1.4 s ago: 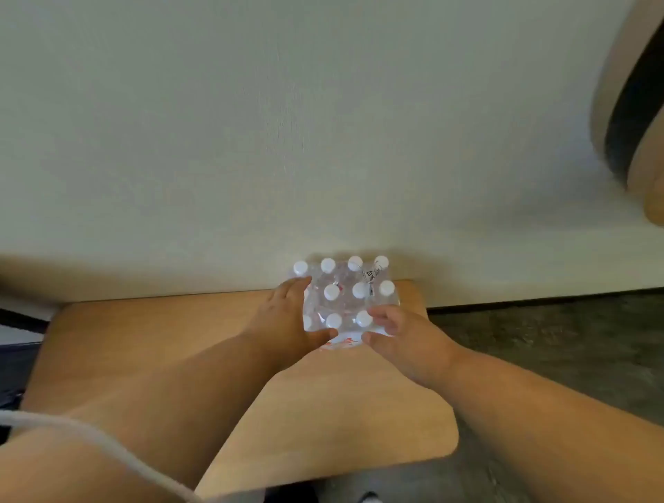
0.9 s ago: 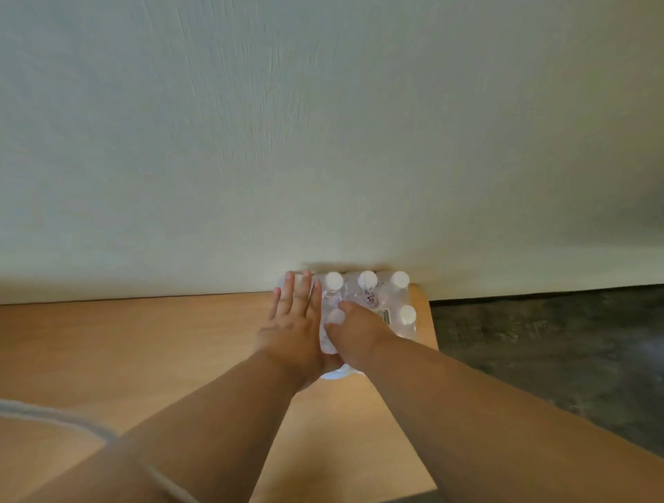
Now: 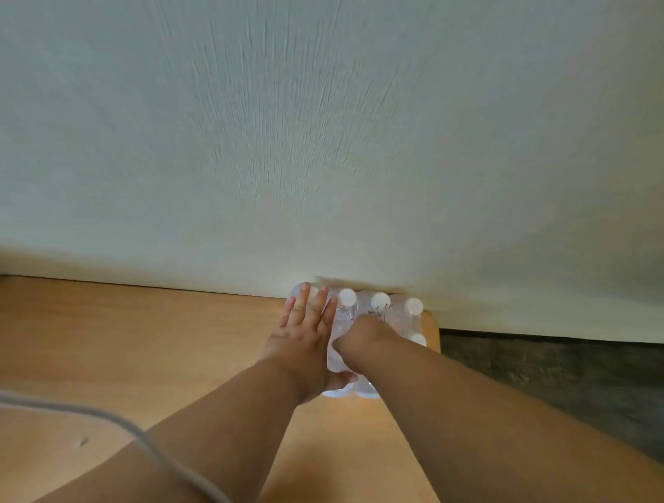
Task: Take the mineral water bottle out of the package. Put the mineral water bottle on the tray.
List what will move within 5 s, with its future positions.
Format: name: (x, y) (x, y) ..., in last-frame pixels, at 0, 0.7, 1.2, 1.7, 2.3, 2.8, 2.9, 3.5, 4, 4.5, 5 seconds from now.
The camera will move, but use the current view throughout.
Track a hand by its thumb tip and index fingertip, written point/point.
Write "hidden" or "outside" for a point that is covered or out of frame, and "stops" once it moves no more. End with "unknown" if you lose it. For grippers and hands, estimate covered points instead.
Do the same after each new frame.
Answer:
clear water bottle with white cap and red label: (340, 351) (402, 378) (330, 380) (323, 359) (326, 358) (326, 359) (327, 359) (364, 437) hidden hidden hidden
clear water bottle with white cap and red label: hidden hidden hidden hidden hidden (375, 356) (391, 367) outside hidden hidden hidden
left hand: (355, 369)/(331, 294) (404, 410)/(387, 315) (365, 386)/(327, 354) (354, 340)/(327, 342) (355, 342)/(320, 336) (358, 342)/(326, 344) (360, 342)/(328, 345) (427, 423)/(373, 382) unknown
right hand: (339, 347)/(344, 338) (424, 383)/(436, 391) (423, 301)/(430, 331) (349, 340)/(344, 339) (347, 349)/(357, 340) (374, 347)/(374, 349) (394, 358)/(392, 352) outside unknown

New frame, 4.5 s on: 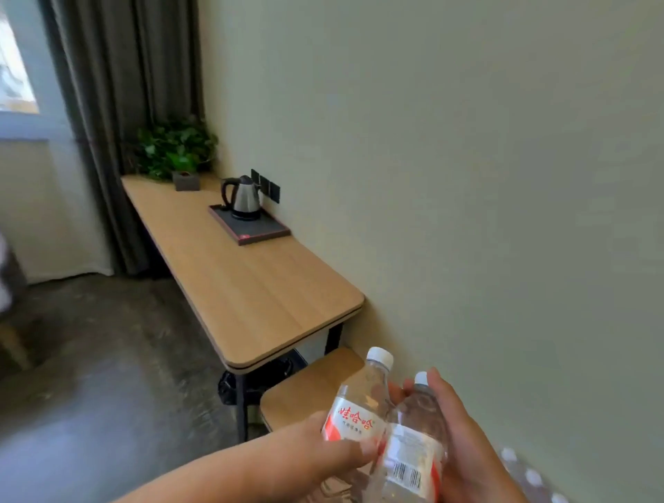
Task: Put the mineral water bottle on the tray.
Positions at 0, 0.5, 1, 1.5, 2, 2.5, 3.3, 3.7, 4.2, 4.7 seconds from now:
clear water bottle with white cap and red label: (351, 441) (129, 309) (147, 224) (146, 188) (196, 183) (244, 177) (269, 202) (265, 197) stops
clear water bottle with white cap and red label: (409, 456) (173, 321) (176, 234) (164, 196) (196, 181) (244, 171) (269, 194) stops
left hand: (383, 445)/(382, 413) (155, 279)/(179, 294) (163, 204)/(174, 222) (157, 176)/(167, 189) (203, 172)/(215, 185) (245, 174)/(256, 178) (265, 203)/(275, 200) (267, 195)/(275, 193) stops
right hand: (426, 378)/(396, 403) (203, 248)/(191, 262) (196, 189)/(185, 197) (186, 163)/(178, 169) (221, 161)/(221, 169) (254, 158)/(258, 160) (275, 188)/(279, 189) stops

